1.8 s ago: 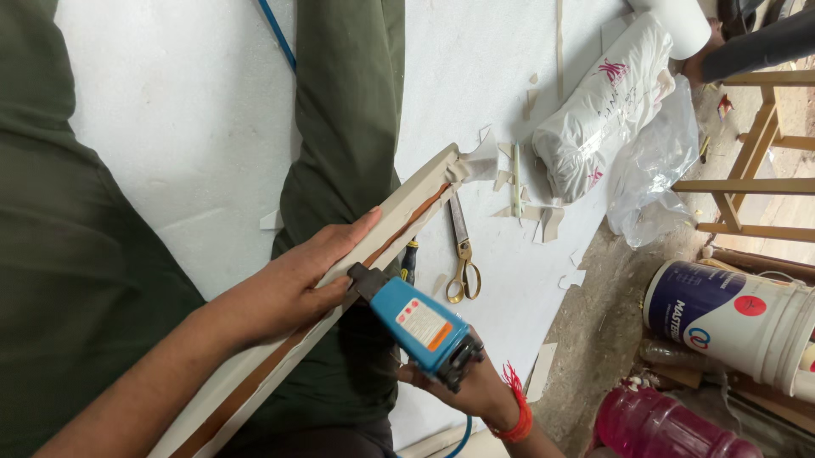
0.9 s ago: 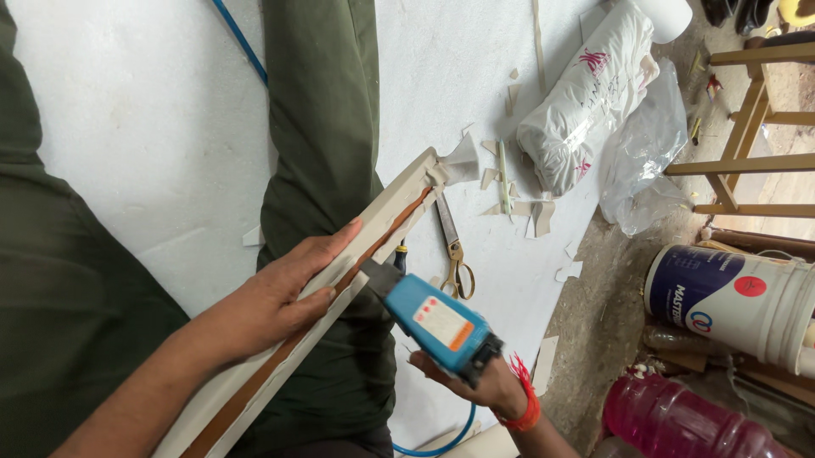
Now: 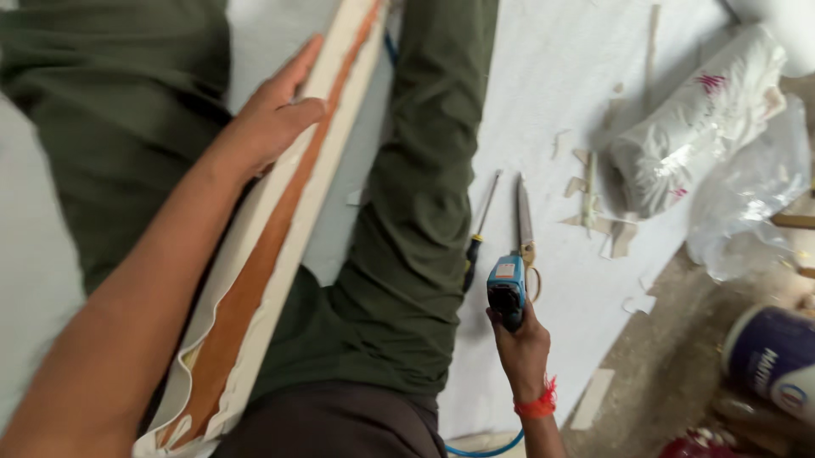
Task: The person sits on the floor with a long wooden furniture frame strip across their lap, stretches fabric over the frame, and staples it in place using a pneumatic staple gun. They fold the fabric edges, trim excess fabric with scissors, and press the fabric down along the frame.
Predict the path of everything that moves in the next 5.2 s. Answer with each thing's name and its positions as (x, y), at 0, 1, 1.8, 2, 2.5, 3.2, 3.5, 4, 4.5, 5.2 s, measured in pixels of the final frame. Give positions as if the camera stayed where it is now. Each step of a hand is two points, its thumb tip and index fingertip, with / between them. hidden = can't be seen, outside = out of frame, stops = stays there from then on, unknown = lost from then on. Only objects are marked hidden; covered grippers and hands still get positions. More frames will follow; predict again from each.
wooden strip covered in beige fabric: (290, 191) (303, 213) (301, 209) (298, 210) (298, 210) (300, 205) (325, 224) (383, 277) (386, 275) (269, 206)
blue pneumatic staple gun: (507, 288) (491, 314) (491, 314) (491, 314) (491, 314) (491, 314) (488, 299) (531, 306) (475, 298) (484, 331)
small crumpled beige fabric scrap: hidden (335, 168) (334, 171) (332, 175) (332, 176) (381, 196) hidden hidden hidden hidden
left hand: (326, 102)/(316, 29) (300, 230)/(294, 144) (297, 230)/(291, 145) (308, 218)/(288, 127) (328, 171)/(336, 82) (328, 141)/(320, 74) (351, 177)/(351, 100) (416, 246)/(440, 181) (416, 254)/(443, 183) (298, 155)/(285, 89)
right hand: (490, 313)/(508, 299) (337, 136)/(336, 155) (328, 131)/(325, 152) (323, 131)/(323, 153) (323, 133)/(323, 153) (405, 201)/(392, 195) (459, 337)/(502, 310) (493, 332)/(500, 324) (450, 328)/(457, 313) (468, 357)/(507, 317)

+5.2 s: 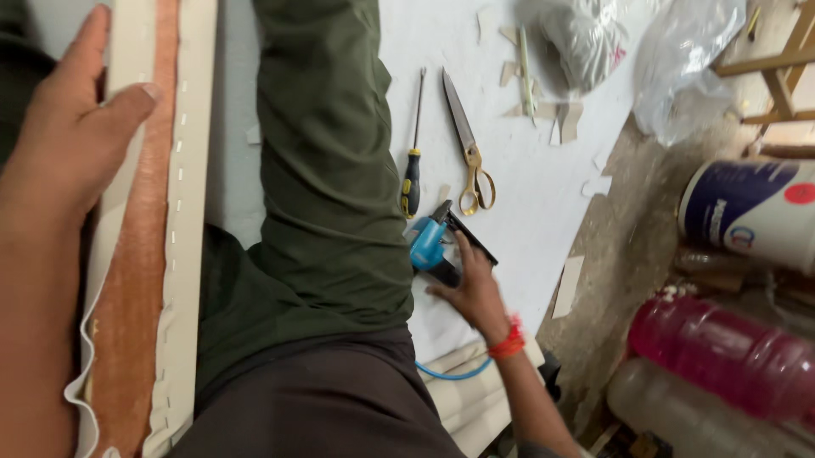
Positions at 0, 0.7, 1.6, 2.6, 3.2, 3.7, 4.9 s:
wooden strip covered in beige fabric: (150, 165) (187, 189) (185, 170) (181, 165) (186, 179) (181, 180) (172, 159)
black and yellow screwdriver: (414, 153) (396, 215) (286, 219) (284, 224) (287, 210) (280, 205) (425, 123)
small crumpled beige fabric scrap: hidden (380, 259) hidden (304, 277) hidden hidden hidden
left hand: (160, 93)/(108, 5) (206, 177)/(145, 92) (189, 172)/(158, 109) (195, 172)/(150, 94) (200, 173)/(151, 91) (199, 173)/(151, 87) (186, 145)/(131, 48)
right hand: (436, 278)/(466, 229) (388, 232)/(384, 195) (310, 252)/(300, 207) (304, 255)/(292, 220) (309, 243)/(301, 198) (304, 237)/(295, 192) (438, 143)/(453, 123)

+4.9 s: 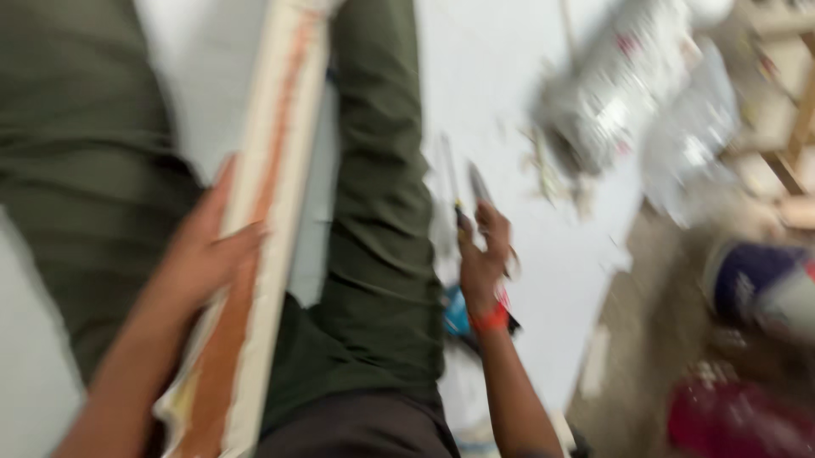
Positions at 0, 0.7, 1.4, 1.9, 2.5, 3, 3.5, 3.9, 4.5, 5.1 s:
wooden strip covered in beige fabric: (255, 235) (280, 199) (296, 204) (292, 198) (289, 193) (291, 198) (290, 199) (283, 206) (285, 203) (286, 186)
left hand: (267, 225)/(239, 153) (299, 278)/(265, 206) (338, 294)/(303, 215) (271, 110)/(270, 75) (306, 186)/(305, 134) (308, 189)/(290, 125) (282, 88)/(254, 59) (312, 128)/(255, 50) (325, 156)/(263, 62) (331, 23)/outside
right hand: (468, 222)/(481, 206) (315, 160)/(298, 172) (329, 147)/(306, 182) (326, 147)/(295, 175) (314, 152)/(289, 172) (320, 183)/(297, 203) (322, 179)/(295, 199) (317, 183)/(290, 193) (322, 182)/(294, 196) (317, 177)/(288, 197)

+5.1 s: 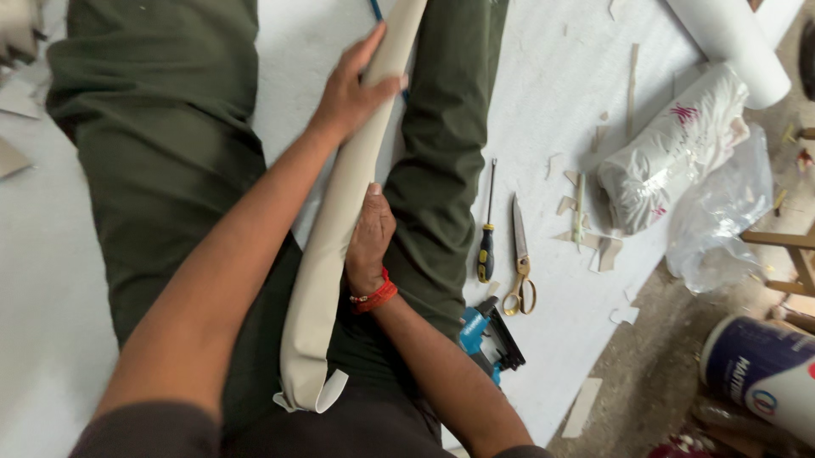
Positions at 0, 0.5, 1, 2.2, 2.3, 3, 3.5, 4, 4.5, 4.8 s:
wooden strip covered in beige fabric: (350, 184) (339, 196) (351, 233) (391, 224) (392, 226) (401, 213) (406, 209) (406, 209) (402, 201) (315, 172)
blue pneumatic staple gun: (488, 340) (488, 340) (488, 340) (479, 283) (454, 273) (448, 296) (463, 269) (479, 261) (504, 277) (458, 290)
left hand: (437, 49)/outside (373, 198)/(358, 114) (342, 212)/(334, 128) (380, 245)/(386, 176) (383, 247)/(389, 177) (389, 248)/(396, 181) (386, 251)/(397, 182) (384, 250)/(395, 179) (380, 246)/(386, 176) (300, 218)/(276, 140)
right hand: (377, 181)/(345, 193) (358, 173)/(332, 189) (436, 248)/(429, 233) (478, 319)/(485, 293) (461, 316)/(486, 267) (459, 319)/(449, 265) (468, 301)/(468, 267) (476, 292)/(478, 269) (495, 307)/(512, 280) (451, 308)/(469, 269)

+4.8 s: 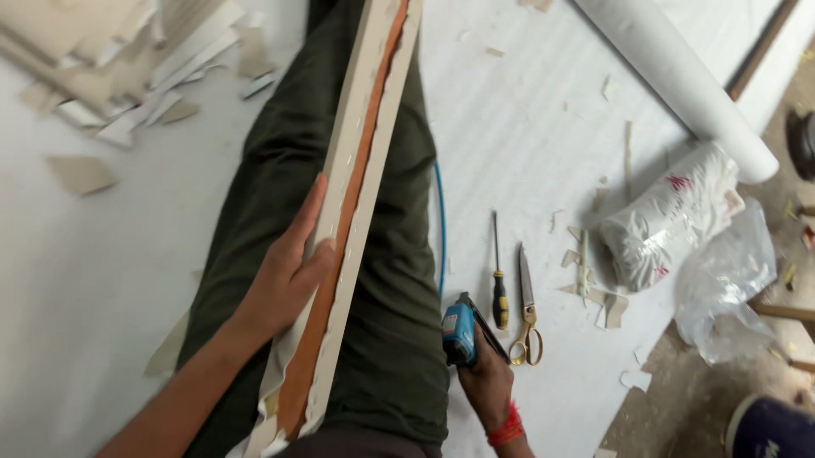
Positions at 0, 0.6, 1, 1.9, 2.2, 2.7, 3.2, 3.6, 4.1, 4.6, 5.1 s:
wooden strip covered in beige fabric: (346, 204) (336, 226) (371, 230) (377, 241) (378, 237) (370, 238) (351, 236) (341, 233) (342, 235) (350, 231) (351, 232)
blue pneumatic staple gun: (465, 333) (486, 346) stops
left hand: (330, 242)/(318, 175) (293, 302)/(295, 257) (366, 315)/(335, 255) (356, 359)/(352, 308) (367, 195)/(367, 178) (361, 282)/(366, 242) (351, 298)/(360, 260) (343, 290)/(348, 248) (339, 292)/(348, 250) (349, 317)/(351, 264) (330, 214)/(328, 191)
right hand: (457, 352)/(476, 313) (353, 307)/(337, 300) (395, 278)/(371, 291) (402, 265)/(370, 273) (403, 272)/(372, 277) (391, 280)/(361, 291) (376, 278)/(345, 279) (354, 265)/(330, 277) (350, 274)/(329, 291) (365, 275)/(342, 282) (371, 258)/(341, 270)

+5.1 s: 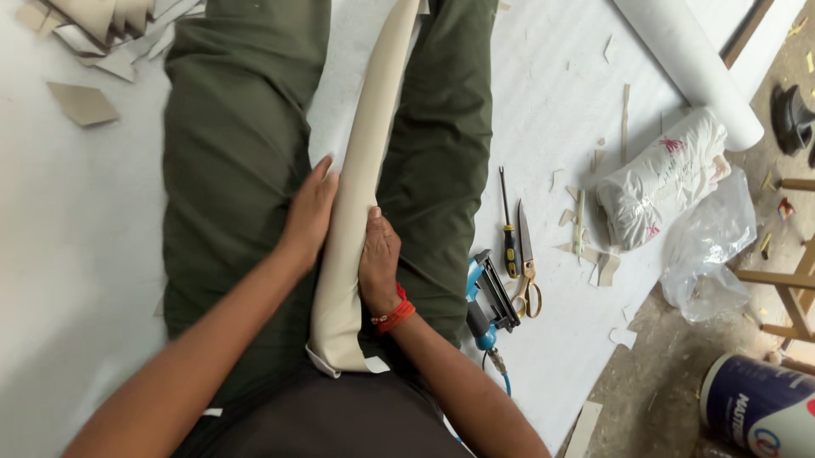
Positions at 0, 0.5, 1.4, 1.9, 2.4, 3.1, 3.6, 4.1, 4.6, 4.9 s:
wooden strip covered in beige fabric: (359, 178) (367, 180) (371, 179) (374, 181) (375, 179) (375, 188) (345, 183) (342, 169) (356, 177) (365, 169)
left hand: (341, 155)/(336, 136) (381, 200)/(349, 122) (374, 239)/(357, 182) (371, 288)/(368, 234) (349, 163)/(358, 158) (361, 227)/(359, 188) (352, 242)/(337, 195) (349, 232)/(319, 183) (343, 135)/(368, 173) (361, 127)/(360, 115)
right hand: (379, 206)/(349, 218) (339, 233)/(329, 235) (387, 228)/(370, 245) (392, 228)/(371, 241) (398, 221)/(362, 234) (398, 228)/(366, 236) (370, 215)/(339, 223) (368, 210)/(336, 221) (370, 212)/(342, 226) (375, 209)/(347, 223)

